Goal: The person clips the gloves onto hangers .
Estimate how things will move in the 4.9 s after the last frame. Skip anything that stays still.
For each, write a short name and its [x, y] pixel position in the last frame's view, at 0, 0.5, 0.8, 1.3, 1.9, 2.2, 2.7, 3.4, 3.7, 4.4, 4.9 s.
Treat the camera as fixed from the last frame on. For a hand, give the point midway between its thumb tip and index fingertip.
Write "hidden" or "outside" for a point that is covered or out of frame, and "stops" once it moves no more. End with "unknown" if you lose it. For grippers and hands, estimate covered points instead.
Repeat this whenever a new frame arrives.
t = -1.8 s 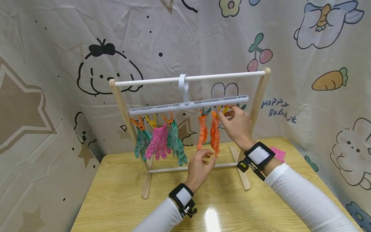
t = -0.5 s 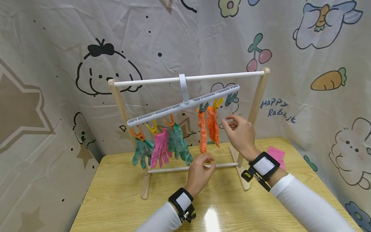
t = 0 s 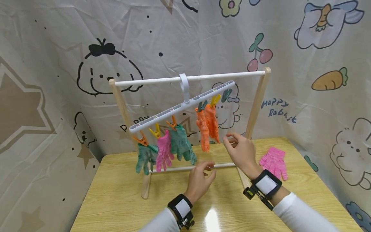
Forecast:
pink knit glove: [274, 162] [274, 162] [274, 162] [274, 162] [274, 162] [274, 156] [274, 158] [275, 163] [276, 164] [274, 166] [273, 170]
left hand: [211, 164] [209, 172] [210, 175] [215, 179] [220, 180] [224, 183] [225, 183] [224, 186] stops
right hand: [219, 136] [218, 153] [217, 163] [225, 166] [250, 155] [262, 156] [267, 163] [271, 164] [271, 165] [272, 168] [272, 171]

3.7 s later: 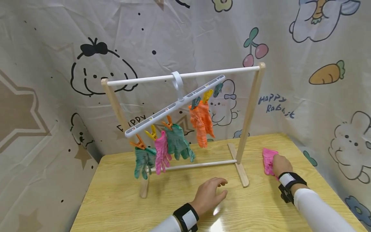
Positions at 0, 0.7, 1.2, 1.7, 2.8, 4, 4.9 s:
pink knit glove: [269, 161] [269, 164] [269, 167] [269, 170] [257, 180] [239, 170] [235, 168]
left hand: [222, 184] [219, 184] [219, 184] [220, 184] [219, 181] [220, 166] [225, 149]
right hand: [269, 161] [270, 165] [270, 168] [270, 172] [255, 180] [236, 171] [232, 169]

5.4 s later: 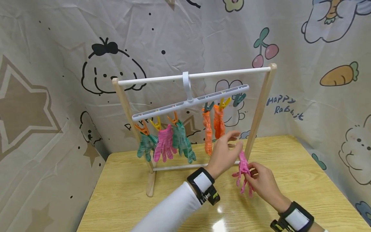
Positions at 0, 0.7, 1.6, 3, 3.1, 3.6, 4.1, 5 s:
pink knit glove: [243, 169] [242, 169] [240, 169] [240, 170] [240, 170] [239, 170] [240, 170] [242, 161]
left hand: [236, 136] [236, 121] [232, 108] [243, 109] [245, 110] [248, 117] [245, 121] [238, 119]
right hand: [239, 169] [237, 168] [235, 170] [235, 171] [235, 171] [234, 171] [235, 170] [236, 160]

